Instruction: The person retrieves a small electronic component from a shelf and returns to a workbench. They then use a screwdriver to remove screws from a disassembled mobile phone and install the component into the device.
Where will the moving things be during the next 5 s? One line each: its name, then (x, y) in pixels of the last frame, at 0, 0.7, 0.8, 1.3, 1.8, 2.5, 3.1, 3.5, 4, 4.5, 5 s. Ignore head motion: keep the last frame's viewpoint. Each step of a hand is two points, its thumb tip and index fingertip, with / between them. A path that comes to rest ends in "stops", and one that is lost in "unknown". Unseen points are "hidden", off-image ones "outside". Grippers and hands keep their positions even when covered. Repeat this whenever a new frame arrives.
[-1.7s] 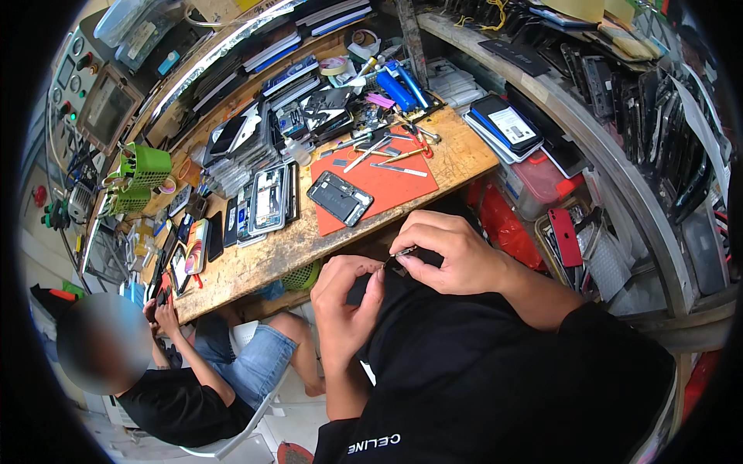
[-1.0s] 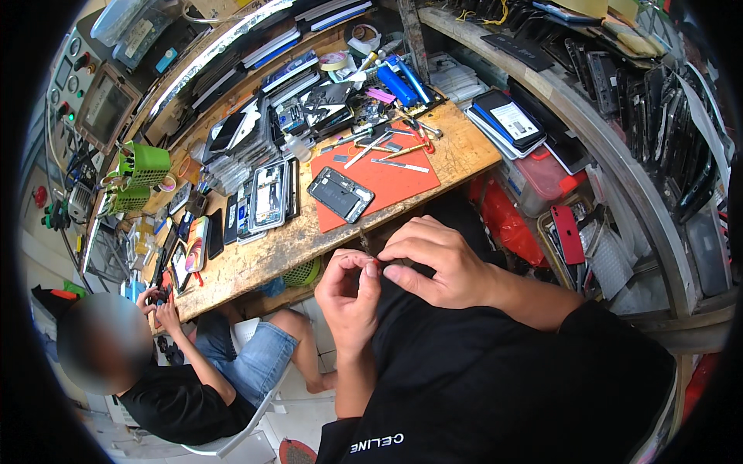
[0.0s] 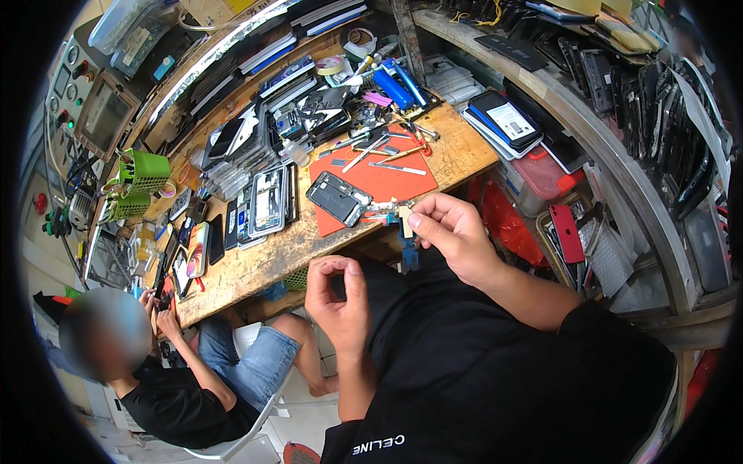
charging port flex cable: (404, 226) (381, 245) (377, 246) (376, 242) (387, 221) (373, 240) (382, 239) (380, 244) (376, 253) stops
left hand: (354, 263)/(349, 267) (385, 264)/(377, 264) (382, 262)/(373, 265) (371, 263)/(369, 265) (352, 287)/(351, 286) (357, 274)/(352, 271) (371, 255)/(366, 252) (371, 255)/(367, 251) (355, 264)/(349, 265) (366, 262)/(361, 259) (369, 259)/(362, 258)
right hand: (411, 219)/(410, 223) (395, 257)/(395, 248) (393, 262)/(391, 249) (394, 252)/(395, 244) (407, 228)/(398, 237) (393, 248)/(388, 255) (399, 253)/(399, 258) (397, 260)/(398, 255) (396, 264)/(396, 258) stops

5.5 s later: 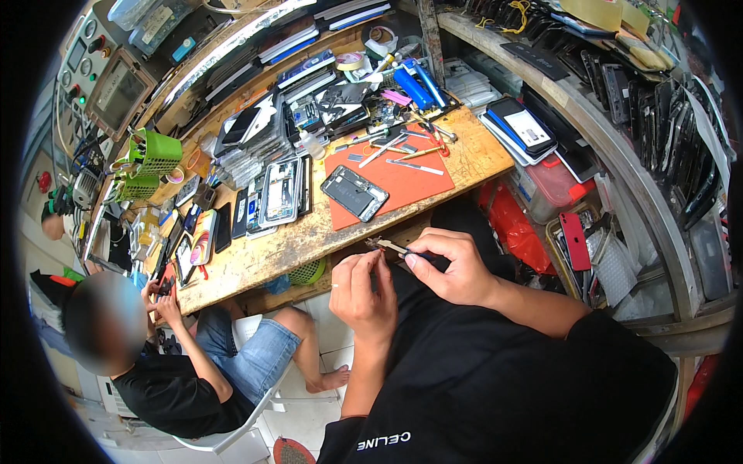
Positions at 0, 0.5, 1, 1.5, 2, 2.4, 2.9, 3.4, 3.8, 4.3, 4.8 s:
charging port flex cable: (391, 246) (400, 226) (394, 262) (399, 260) (405, 260) (404, 252) (404, 253) (407, 269) (403, 275) (381, 258) (384, 265)
left hand: (378, 256)/(374, 253) (333, 265)/(315, 249) (397, 267)/(361, 230) (395, 269)/(381, 270) (397, 271)/(387, 267) (406, 272)/(406, 277) (403, 282)/(390, 277) (405, 276)/(373, 251) (402, 271)/(370, 256) (361, 265)/(355, 251) (381, 266)/(366, 253)
right hand: (411, 259)/(410, 254) (417, 244)/(414, 247) (406, 267)/(406, 258) (408, 261)/(408, 269) (413, 260)/(417, 266) (415, 264)/(416, 267) (415, 270)/(419, 269) (415, 272)/(421, 270) (417, 270)/(424, 269) (438, 214)/(441, 213) (406, 273)/(406, 262)

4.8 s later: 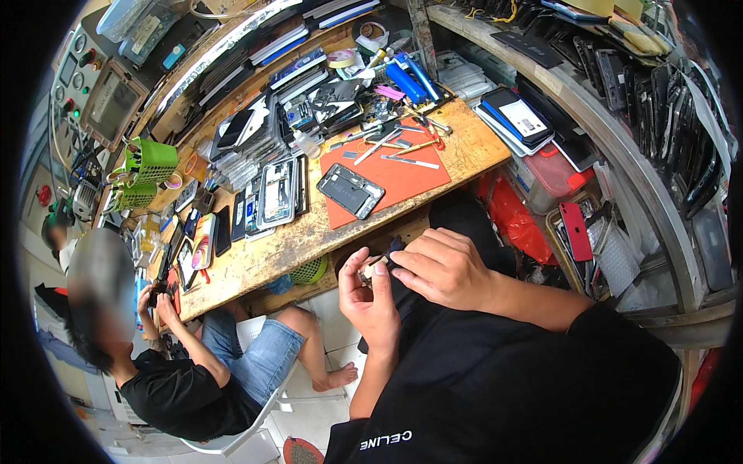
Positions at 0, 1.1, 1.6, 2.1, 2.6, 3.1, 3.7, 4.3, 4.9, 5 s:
charging port flex cable: (381, 262) (382, 253) (412, 249) (424, 236) (418, 239) (420, 235) (410, 243) (409, 245) (421, 262) (423, 264)
left hand: (378, 264)/(363, 250) (366, 264)/(358, 252) (435, 283)/(403, 272) (353, 263)/(355, 259) (403, 270)/(397, 269) (404, 271)/(396, 272) (406, 275)/(398, 276) (413, 281)/(404, 280) (391, 274)/(383, 278) (378, 268)/(374, 274)
right hand: (404, 270)/(402, 259) (468, 183)/(467, 179) (415, 244)/(408, 253) (427, 219)/(418, 227) (418, 236)/(416, 229) (407, 263)/(407, 225) (407, 268)/(398, 236) (414, 270)/(392, 232) (408, 266)/(414, 259) (417, 252)/(418, 251)

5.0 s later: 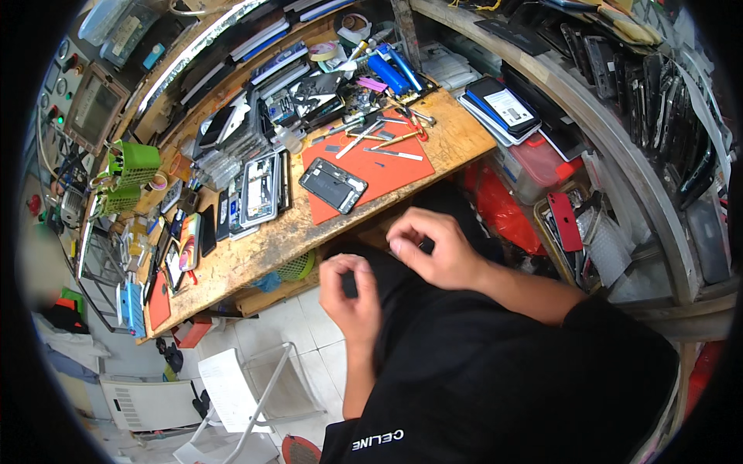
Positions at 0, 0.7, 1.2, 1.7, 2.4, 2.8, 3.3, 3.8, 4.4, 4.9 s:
charging port flex cable: (409, 258) (418, 269) (349, 199) (253, 36) (279, 29) (279, 14) (281, 10) (281, 13) (281, 19) (291, 12)
left hand: (362, 263)/(358, 269) (369, 268)/(374, 270) (337, 212)/(326, 202) (251, 51)/(249, 43) (287, 46)/(266, 36) (293, 42)/(240, 23) (292, 41)/(228, 22) (291, 41)/(228, 19) (297, 48)/(238, 20) (287, 51)/(288, 46)
right hand: (402, 246)/(402, 245) (422, 274)/(419, 268) (353, 202)/(348, 196) (288, 44)/(266, 27) (301, 41)/(293, 27) (302, 31)/(295, 18) (300, 33)/(289, 16) (301, 34)/(291, 21) (304, 40)/(301, 27) (306, 25)/(306, 13)

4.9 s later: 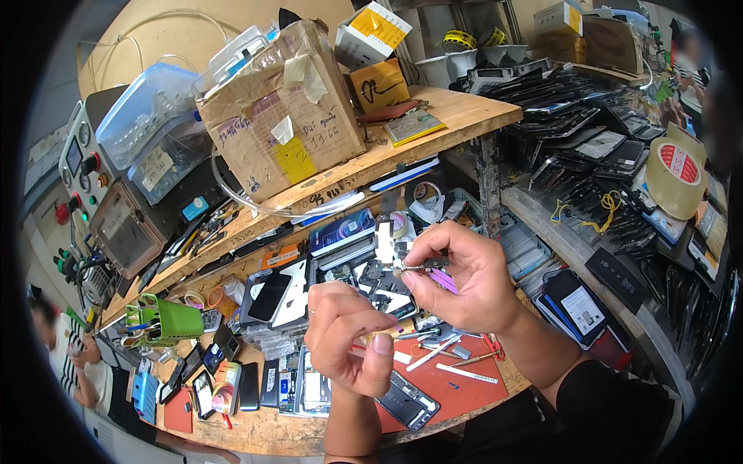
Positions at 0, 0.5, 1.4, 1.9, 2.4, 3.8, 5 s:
charging port flex cable: (388, 253) (384, 254) (369, 265) (362, 259) (371, 247) (388, 260) (454, 256)
left hand: (387, 326)/(388, 316) (377, 286)/(349, 264) (345, 279)/(340, 271) (343, 278)/(339, 272) (380, 284)/(361, 256) (390, 279)/(363, 253) (404, 266)/(401, 253)
right hand: (408, 279)/(410, 264) (406, 283)/(408, 271) (425, 282)/(413, 254) (426, 268)/(422, 245) (420, 263)/(421, 245) (399, 277)/(408, 266) (474, 232)/(470, 227)

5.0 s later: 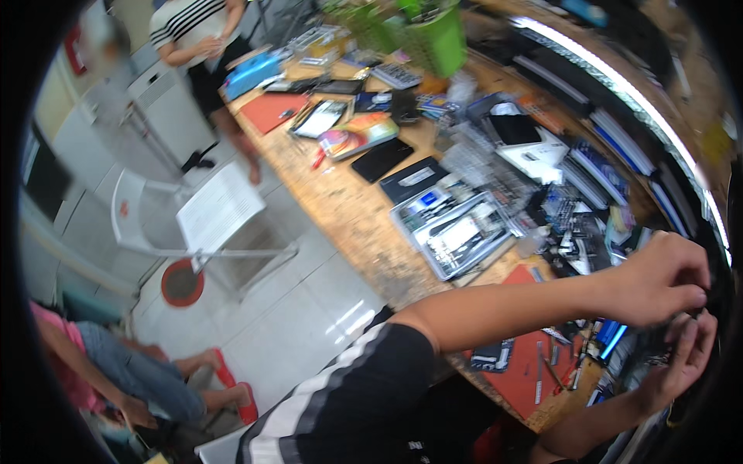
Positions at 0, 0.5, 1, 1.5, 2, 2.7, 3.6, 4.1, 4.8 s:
charging port flex cable: (685, 327) (682, 331) (634, 398) (523, 395) (525, 396) (515, 356) (512, 356) (504, 350) (501, 347)
opened phone with black battery: (492, 351) (492, 351) (492, 351) (496, 337) (486, 336) (480, 339) (480, 341) (483, 343) (476, 337)
left hand: (693, 302)/(693, 288) (702, 284)/(698, 285) (655, 378)/(659, 362) (457, 346)/(520, 321) (470, 367)/(501, 318) (457, 362)/(495, 329) (453, 358)/(494, 330) (456, 354)/(495, 323) (454, 354)/(490, 313)
right hand: (690, 328)/(690, 321) (684, 343)/(696, 323) (636, 406)/(642, 388) (531, 401)/(534, 394) (530, 405)/(533, 397) (523, 358)/(523, 355) (521, 357)/(518, 356) (514, 352)/(512, 352) (510, 348)/(512, 342)

